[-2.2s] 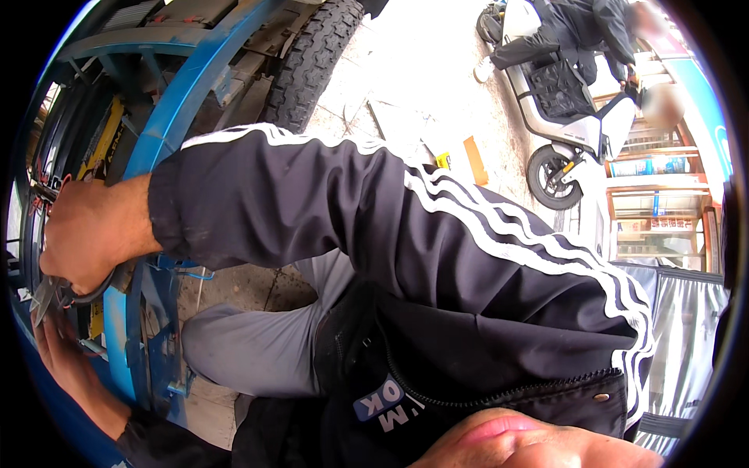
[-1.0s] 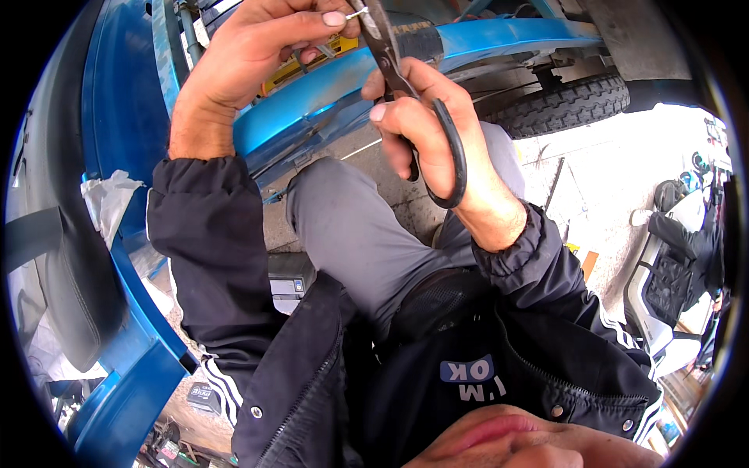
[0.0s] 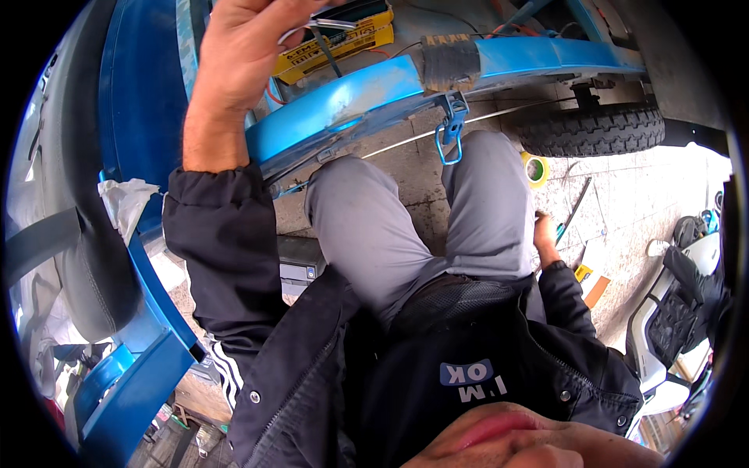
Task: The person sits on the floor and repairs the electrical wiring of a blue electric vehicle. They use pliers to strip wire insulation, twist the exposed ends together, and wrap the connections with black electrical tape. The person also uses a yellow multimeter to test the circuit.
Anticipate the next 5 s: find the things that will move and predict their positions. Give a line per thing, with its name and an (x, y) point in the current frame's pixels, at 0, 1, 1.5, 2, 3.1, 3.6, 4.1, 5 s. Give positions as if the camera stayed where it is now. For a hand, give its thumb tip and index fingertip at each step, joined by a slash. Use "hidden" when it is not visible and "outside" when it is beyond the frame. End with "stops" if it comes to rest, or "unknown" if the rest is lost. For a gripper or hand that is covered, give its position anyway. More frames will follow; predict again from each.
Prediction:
black-handled metal scissors: hidden hidden hidden (553, 261) hidden (499, 88) (450, 70) (453, 71)
small bulb with white wire leads: (328, 23) (331, 53) hidden hidden hidden (381, 38) (367, 53) (372, 45)
orange wire piece: hidden hidden hidden (200, 14) (202, 57) (207, 28) (192, 41) (161, 29)
left hand: outside (343, 16)/(359, 17) (351, 12)/outside (362, 7)/outside outside outside (338, 4)/outside (343, 11)/outside
right hand: (533, 218)/(533, 216) outside (407, 34)/(403, 14) (498, 66)/(479, 72) (560, 240)/(560, 239) (474, 97)/(496, 47) (446, 83)/(460, 28) (452, 81)/(462, 36)

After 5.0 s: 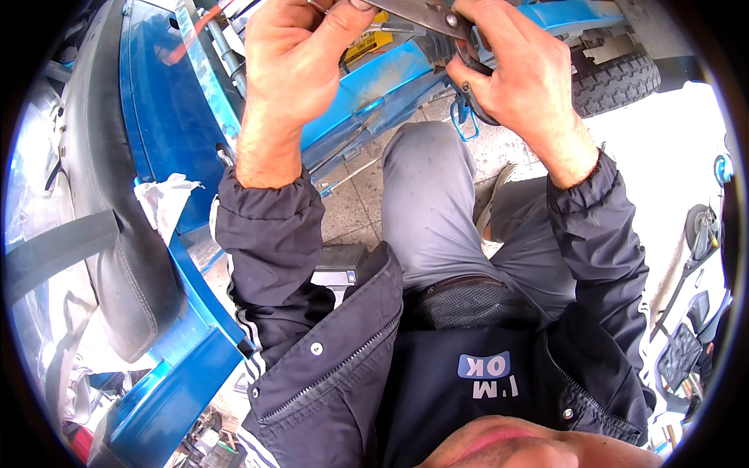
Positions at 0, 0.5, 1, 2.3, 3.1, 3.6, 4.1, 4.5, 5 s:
black-handled metal scissors: (463, 41) (467, 42) (485, 66) hidden hidden hidden hidden hidden hidden
small bulb with white wire leads: (391, 28) (394, 30) (403, 43) hidden (394, 56) (401, 78) (406, 65) (409, 67) (403, 74)
orange wire piece: (199, 27) hidden hidden (394, 9) outside outside outside outside outside
left hand: (363, 1)/outside outside outside/(352, 6) (390, 21)/outside (399, 24)/(402, 4) (401, 44)/(400, 34) (395, 33)/(403, 16) (400, 31)/(401, 12) (394, 25)/(390, 10)
right hand: (463, 55)/(463, 13) (468, 50)/(467, 13) (494, 89)/(476, 70) (433, 22)/(433, 10) (412, 34)/(412, 16) (435, 43)/(414, 24) (433, 44)/(425, 26) (421, 25)/(423, 41) (431, 34)/(421, 11)

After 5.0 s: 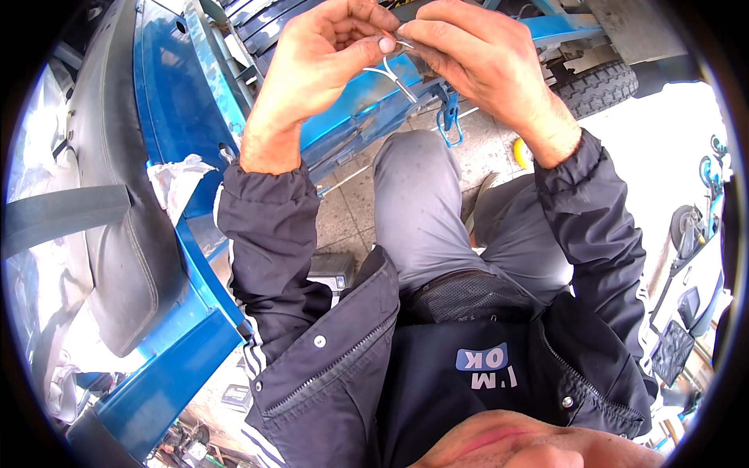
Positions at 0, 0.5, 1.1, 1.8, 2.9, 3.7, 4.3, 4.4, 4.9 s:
small bulb with white wire leads: (397, 81) (392, 79) (395, 88) (397, 92) (397, 96) (383, 93) (377, 90) stops
orange wire piece: (382, 16) (387, 33) (389, 36) outside (397, 3) (396, 1) (395, 7) (393, 6) outside
left hand: (391, 38)/(387, 25) (395, 41)/(391, 21) (390, 49)/(390, 27) (399, 54)/(399, 30) (402, 55)/(406, 34) (396, 52)/(397, 29) (403, 47)/(397, 30) (399, 48)/(393, 31) (397, 50)/(396, 30)
right hand: (422, 46)/(415, 26) (406, 38)/(411, 55) (416, 43)/(408, 35) (432, 56)/(418, 40) (423, 58)/(420, 44) (425, 53)/(414, 36) (425, 42)/(424, 27) (427, 49)/(422, 31) (415, 47)/(418, 34)

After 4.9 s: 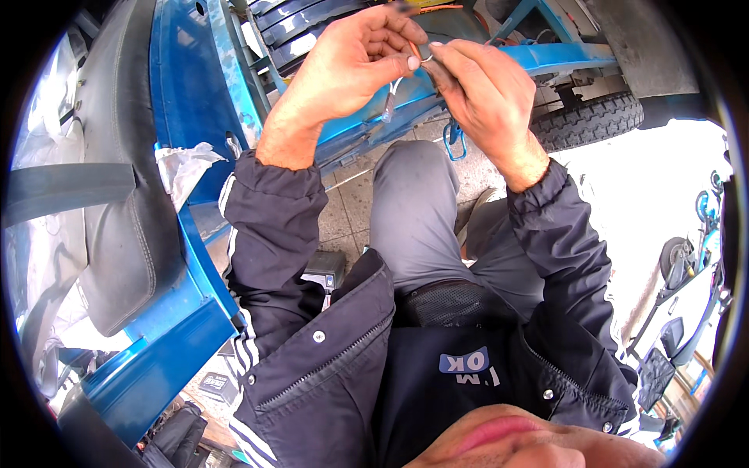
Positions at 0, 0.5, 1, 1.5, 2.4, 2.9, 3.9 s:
small bulb with white wire leads: (391, 101) (406, 97) (398, 82) (391, 92) (352, 60) (362, 45) (409, 61)
orange wire piece: (428, 11) (415, 36) (414, 28) (425, 33) outside outside outside
left hand: (416, 62)/(418, 42) (424, 55)/(419, 32) (409, 43)/(403, 32) (419, 55)/(413, 34) (372, 14)/(374, 18) outside/(387, 5) (408, 35)/(406, 16)
right hand: (434, 61)/(440, 50) (430, 58)/(427, 58) (433, 45)/(421, 47) (431, 22)/(435, 33) (551, 236)/(553, 235) (523, 236)/(525, 236) (476, 56)/(454, 45)

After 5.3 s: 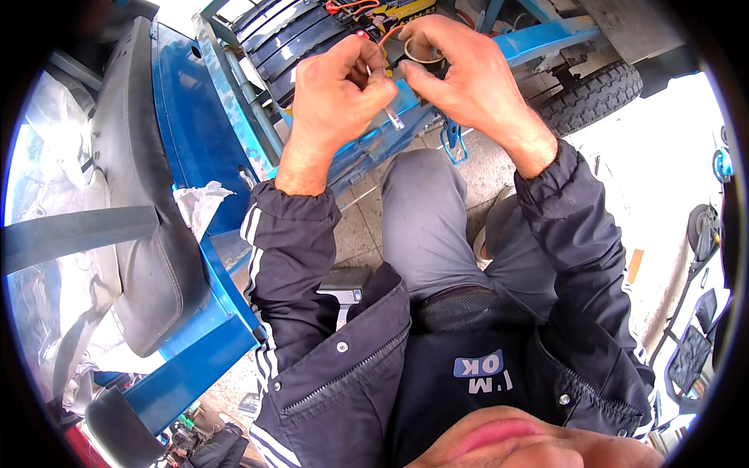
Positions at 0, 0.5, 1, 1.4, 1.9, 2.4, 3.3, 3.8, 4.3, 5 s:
small bulb with white wire leads: (392, 116) (387, 90) (384, 90) (364, 99) (360, 96) (370, 98) (377, 92) (403, 79) (364, 83) (399, 90)
orange wire piece: (389, 35) (380, 18) (385, 15) (392, 18) (468, 22) (478, 53) (487, 16) (490, 38) (482, 75) (493, 36)
black electrical tape roll: (423, 49) (399, 36) (419, 43) (407, 50) (410, 44) (392, 39) (361, 32) (378, 51) (370, 52) (383, 52)
left hand: (378, 76)/(375, 66) (374, 54)/(371, 32) (376, 54)/(379, 42) (367, 42)/(374, 49) (374, 49)/(378, 48) (381, 52)/(369, 45) (382, 55)/(366, 27) (357, 37)/(381, 38) (345, 29)/(378, 57) (368, 51)/(379, 40)
right hand: (410, 65)/(415, 47) (403, 46)/(395, 39) (390, 43)/(392, 37) (380, 51)/(383, 38) (388, 47)/(390, 36) (395, 41)/(389, 36) (392, 38)/(390, 34) (400, 19)/(404, 17) (394, 47)/(387, 40) (396, 27)/(384, 34)

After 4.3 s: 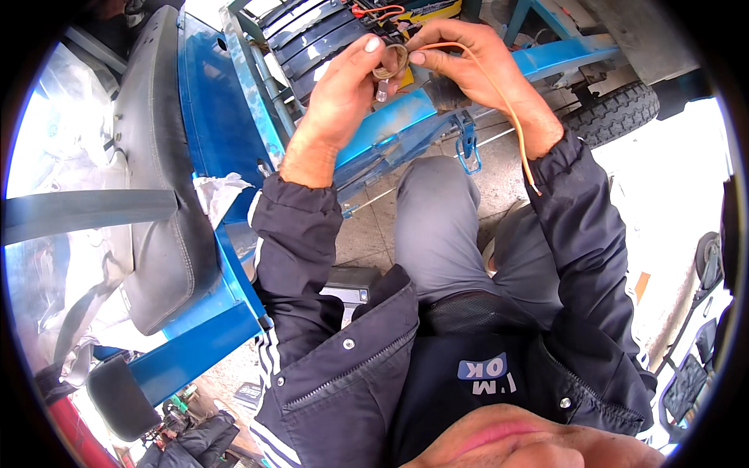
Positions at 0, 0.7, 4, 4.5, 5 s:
small bulb with white wire leads: (383, 89) (417, 98) hidden hidden hidden
orange wire piece: (497, 89) (510, 51) hidden hidden hidden
left hand: (367, 36)/(398, 65) (389, 59)/(400, 48) (424, 48)/(412, 32) (428, 44)/(406, 25) (431, 43)/(418, 32)
right hand: (413, 56)/(408, 49) (416, 37)/(404, 43) unknown

